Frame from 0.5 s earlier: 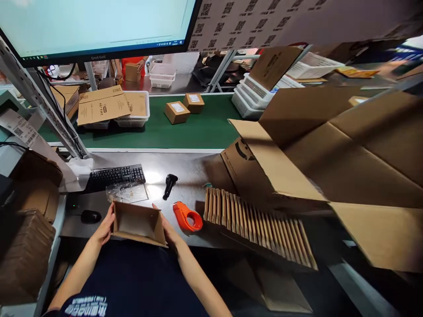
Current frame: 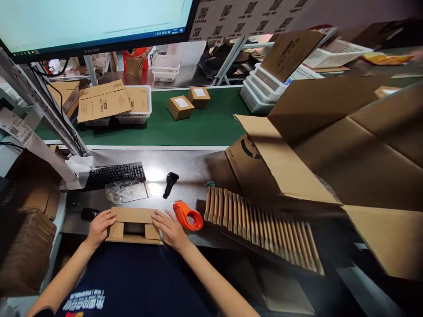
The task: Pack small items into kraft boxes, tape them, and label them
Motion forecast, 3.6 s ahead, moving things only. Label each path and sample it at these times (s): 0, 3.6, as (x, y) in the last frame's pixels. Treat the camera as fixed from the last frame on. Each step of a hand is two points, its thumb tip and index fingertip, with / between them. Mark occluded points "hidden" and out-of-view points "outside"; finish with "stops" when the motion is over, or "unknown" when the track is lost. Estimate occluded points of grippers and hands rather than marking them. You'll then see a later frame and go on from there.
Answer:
orange tape dispenser: (188, 216) (170, 235)
left hand: (111, 224)/(116, 221) (119, 225)/(119, 208)
right hand: (160, 230)/(150, 223) (167, 243)/(180, 243)

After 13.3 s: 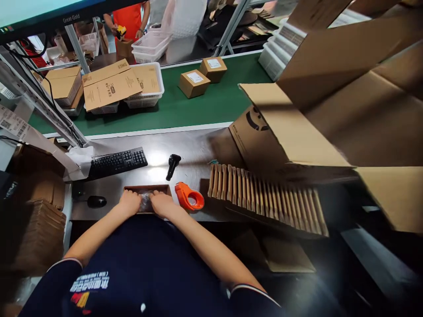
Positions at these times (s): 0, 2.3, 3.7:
left hand: (143, 202)/(142, 204) (133, 214)/(140, 214) (135, 199)/(135, 193)
right hand: (155, 202)/(150, 197) (165, 208)/(173, 210) (167, 202)/(163, 191)

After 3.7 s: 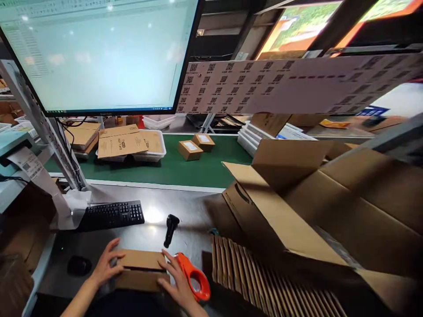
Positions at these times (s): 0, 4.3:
small kraft box: (141, 269) (141, 278)
orange tape dispenser: (194, 277) (185, 308)
right hand: (160, 280)/(157, 262) outside

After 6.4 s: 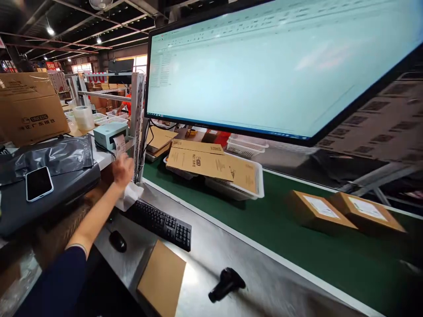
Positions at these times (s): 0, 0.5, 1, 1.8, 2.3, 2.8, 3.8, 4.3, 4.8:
small kraft box: (162, 278) (162, 278) (164, 274) (158, 275) (160, 267) (189, 305) hidden hidden hidden
white shipping label: (120, 145) hidden hidden (161, 272) (167, 261) outside hidden hidden hidden

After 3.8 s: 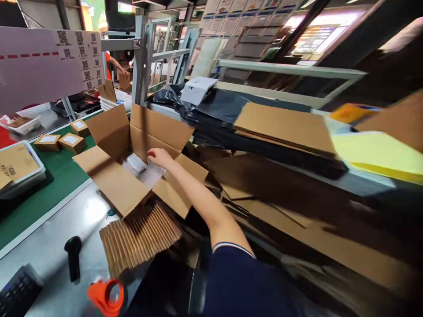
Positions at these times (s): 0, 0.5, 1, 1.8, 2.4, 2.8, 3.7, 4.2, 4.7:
flat item in bubble wrap sleeve: (136, 164) (124, 158) (110, 151) outside outside outside outside outside outside

